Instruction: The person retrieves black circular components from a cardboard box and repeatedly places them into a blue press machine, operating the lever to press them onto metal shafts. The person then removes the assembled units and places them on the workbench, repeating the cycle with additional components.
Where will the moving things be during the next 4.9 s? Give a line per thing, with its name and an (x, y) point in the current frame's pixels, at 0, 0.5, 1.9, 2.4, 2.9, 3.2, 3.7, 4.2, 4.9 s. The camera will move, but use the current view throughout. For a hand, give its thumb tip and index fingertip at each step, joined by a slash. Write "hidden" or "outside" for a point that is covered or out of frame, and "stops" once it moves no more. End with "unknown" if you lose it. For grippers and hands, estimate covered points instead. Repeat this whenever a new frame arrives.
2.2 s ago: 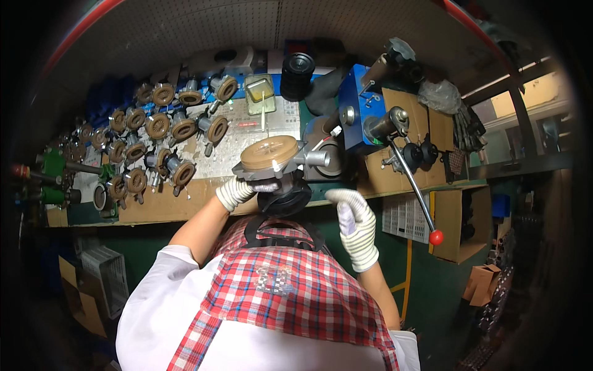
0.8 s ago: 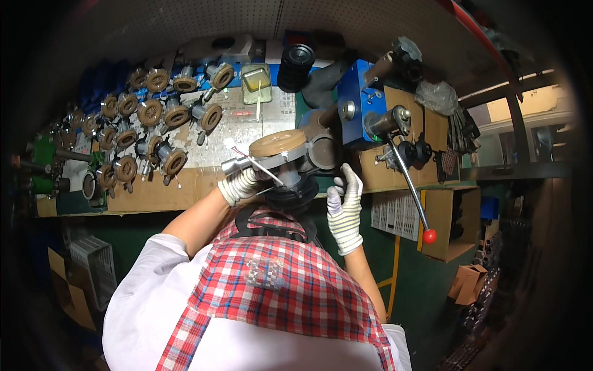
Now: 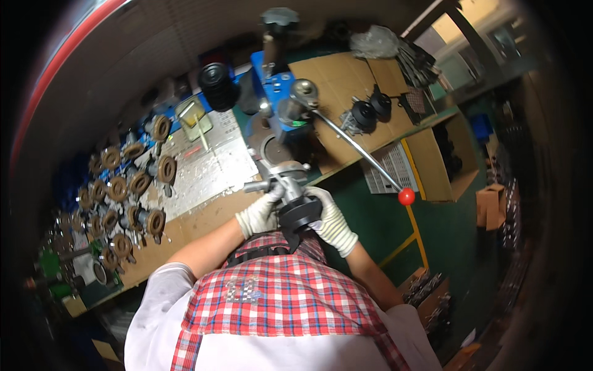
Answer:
metal pump assembly with black pulley: (293, 195) (366, 148) hidden hidden hidden hidden hidden hidden hidden
metal pump housing with brown cap: (151, 221) (151, 221) (151, 221) (194, 197) (176, 199) (176, 192) (168, 204) (163, 193) (214, 204)
black circular pulley: (214, 75) (214, 75) (214, 75) (214, 75) (214, 75) (214, 75) (214, 75) (214, 76) (203, 182)
small pale brush: (201, 133) (201, 133) (204, 126) (185, 147) (176, 160) (197, 161) (200, 126) (199, 138) (199, 138)
left hand: (279, 183)/(298, 192) (218, 197)/(226, 199) (213, 248)/(210, 236) (214, 197)/(215, 192) (196, 196)/(198, 197) (197, 191)/(197, 195) (175, 203)/(177, 195) (163, 194)/(170, 190) (218, 177)/(211, 156)
right hand: (302, 224)/(308, 187) (371, 140)/(373, 145) (210, 139)/(220, 134) (215, 157)/(212, 150) (205, 158)/(195, 153) (207, 157)/(207, 162) (205, 133)/(214, 131) (213, 88)/(216, 75) (210, 158)/(218, 149)

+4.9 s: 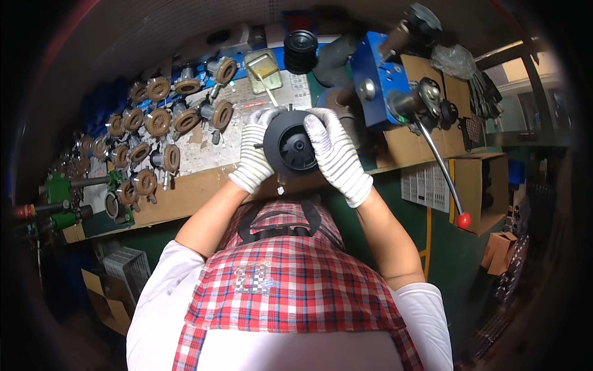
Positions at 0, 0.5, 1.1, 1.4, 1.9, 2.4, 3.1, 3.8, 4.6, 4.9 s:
metal pump housing with brown cap: (281, 167) (346, 167) (342, 148) (347, 141) (346, 143) (348, 142) (348, 145) (346, 137) (297, 127) (256, 135)
black circular pulley: (294, 144) (358, 138) (346, 127) (359, 125) (355, 122) (353, 122) (350, 122) (337, 131) (314, 147) (275, 179)
steel press lever with red knob: (442, 167) (442, 167) (442, 167) (442, 167) (432, 168) (407, 151) (392, 141) (390, 143) (443, 169) (443, 169)
left hand: (292, 141)/(289, 116) (351, 165)/(339, 158) (349, 137)/(342, 112) (355, 140)/(345, 97) (355, 132)/(344, 97) (360, 132)/(352, 101) (355, 134)/(332, 100) (340, 118)/(327, 109) (295, 159)/(274, 128) (256, 148)/(267, 122)
right hand: (305, 120)/(309, 113) (367, 121)/(360, 126) (357, 125)/(361, 119) (353, 120)/(359, 111) (429, 197)/(427, 182) (400, 176)/(401, 178) (389, 159)/(390, 160) (388, 171)/(390, 166) (313, 157)/(322, 130) (302, 174)/(288, 150)

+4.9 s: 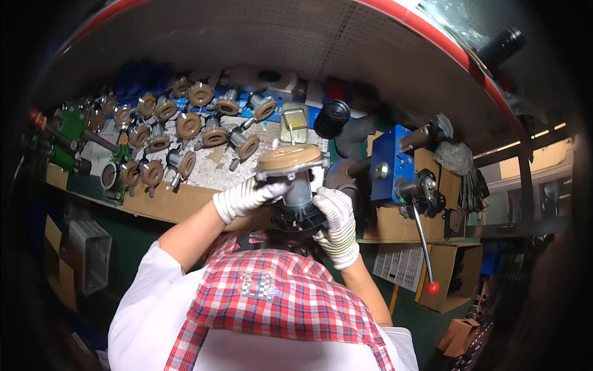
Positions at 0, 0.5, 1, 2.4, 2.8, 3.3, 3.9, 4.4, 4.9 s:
metal pump housing with brown cap: (293, 176) (280, 161) (304, 171) (416, 220) (424, 222) stops
metal pump housing with brown cap: (244, 145) (244, 145) (244, 145) (244, 145) (244, 145) (245, 136) (261, 167) (262, 174) (264, 161)
black circular pulley: (299, 216) (282, 189) (312, 201) (435, 218) stops
small pale brush: (290, 133) (290, 133) (290, 133) (290, 133) (290, 133) (290, 133) (292, 137) (297, 116) (299, 109)
left hand: (290, 186)/(300, 169) (295, 186)/(304, 165) (290, 191)/(315, 162) (206, 223)/(214, 225) (235, 186)/(230, 178) (255, 135)/(237, 120) (260, 200)/(265, 183) (256, 187)/(269, 164) (273, 167)/(271, 165)
right hand: (316, 220)/(316, 197) (302, 216)/(297, 201) (328, 237)/(337, 213) (416, 209)/(406, 213) (355, 263)/(354, 265) (319, 271)/(320, 270) (292, 155)/(300, 154) (303, 130)/(302, 125) (306, 124)/(306, 119)

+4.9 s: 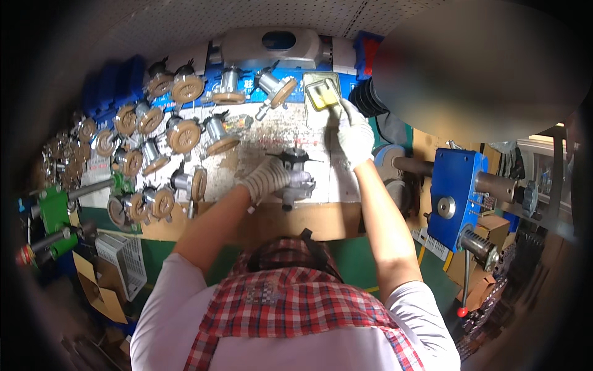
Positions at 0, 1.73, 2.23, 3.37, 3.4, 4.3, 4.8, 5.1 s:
metal pump housing with brown cap: (296, 173) (260, 197) (334, 204) (397, 215) (397, 213) (404, 226) stops
black circular pulley: (372, 95) (365, 94) (413, 184) (395, 192) (394, 190) (408, 195) stops
small pale brush: (334, 98) hidden (326, 122) stops
steel press lever with red knob: (466, 279) (466, 279) (466, 279) (466, 279) (466, 279) (466, 279) (439, 226) (438, 228)
left hand: (307, 177)/(302, 166) (262, 196)/(270, 185) (328, 198)/(324, 165) (400, 200)/(401, 179) (397, 197)/(399, 177) (406, 207)/(406, 176) (407, 204)/(407, 170) (407, 207)/(405, 177)
right hand: (343, 114)/(341, 103) (354, 101)/(360, 94) (446, 176)/(424, 160) (412, 185)/(411, 182) (407, 186)/(407, 180) (469, 262)/(457, 246) (426, 242)/(426, 240) (426, 242)/(427, 240)

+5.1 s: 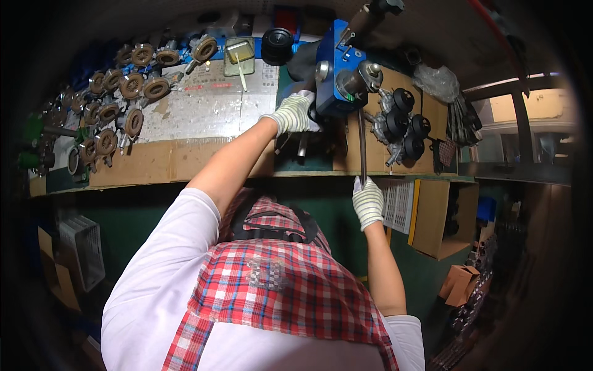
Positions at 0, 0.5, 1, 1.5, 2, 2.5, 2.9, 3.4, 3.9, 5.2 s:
metal pump housing with brown cap: (304, 135) (303, 138) (308, 133) (271, 136) (224, 95) (201, 98) (203, 102) (192, 103) (196, 107) (225, 139)
black circular pulley: (317, 114) (305, 118) (294, 124) (281, 131) (227, 133) (203, 134) (217, 127) (203, 134) (204, 143) hidden
steel press lever with red knob: (362, 148) (345, 143) (355, 148) (396, 161) stops
left hand: (318, 128)/(313, 102) (303, 125)/(288, 103) (307, 110)/(294, 103) (275, 126)/(266, 117) (183, 113)/(195, 107) (204, 110)/(220, 101) (211, 108)/(226, 81) (193, 113)/(219, 77) (193, 101)/(220, 81) (219, 117)/(218, 127)
right hand: (358, 176)/(361, 179) (338, 160)/(343, 156) (347, 173)/(352, 170) (330, 168)/(325, 155) (218, 146)/(249, 106) (217, 142)/(202, 119) (204, 142)/(241, 97) (257, 92)/(266, 80) (249, 94)/(267, 76) (226, 152)/(236, 152)

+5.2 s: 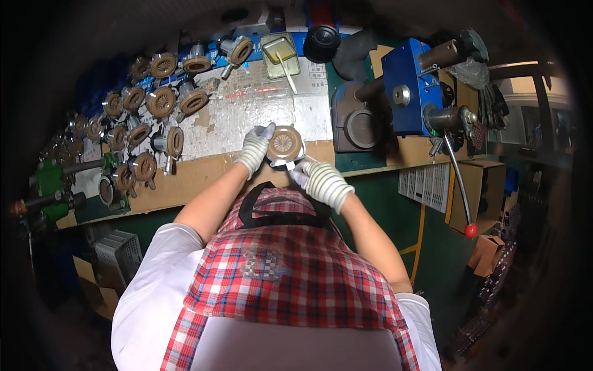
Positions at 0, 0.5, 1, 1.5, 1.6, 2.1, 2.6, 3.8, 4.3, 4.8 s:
metal pump housing with brown cap: (285, 148) (280, 161) (286, 147) (309, 123) (307, 128) (324, 139) (326, 137) (290, 143) (293, 148) (282, 153)
black circular pulley: hidden hidden hidden (317, 158) (316, 165) (330, 180) (331, 178) (299, 166) (294, 172) hidden
left hand: (274, 125)/(269, 132) (262, 133)/(265, 145) (258, 120)/(265, 123) (312, 145)/(308, 115) (320, 149)/(311, 117) (338, 159)/(331, 130) (341, 160)/(331, 130) (302, 149)/(300, 144) (297, 163)/(294, 141) (277, 152)/(274, 129)
right hand: (294, 166)/(300, 162) (297, 130)/(295, 151) (297, 114)/(301, 129) (359, 67)/(369, 60) (445, 119)/(430, 85) (342, 188)/(368, 145) (378, 165)/(383, 151) (382, 144)/(383, 145) (342, 138)/(332, 147) (304, 118)/(298, 137)

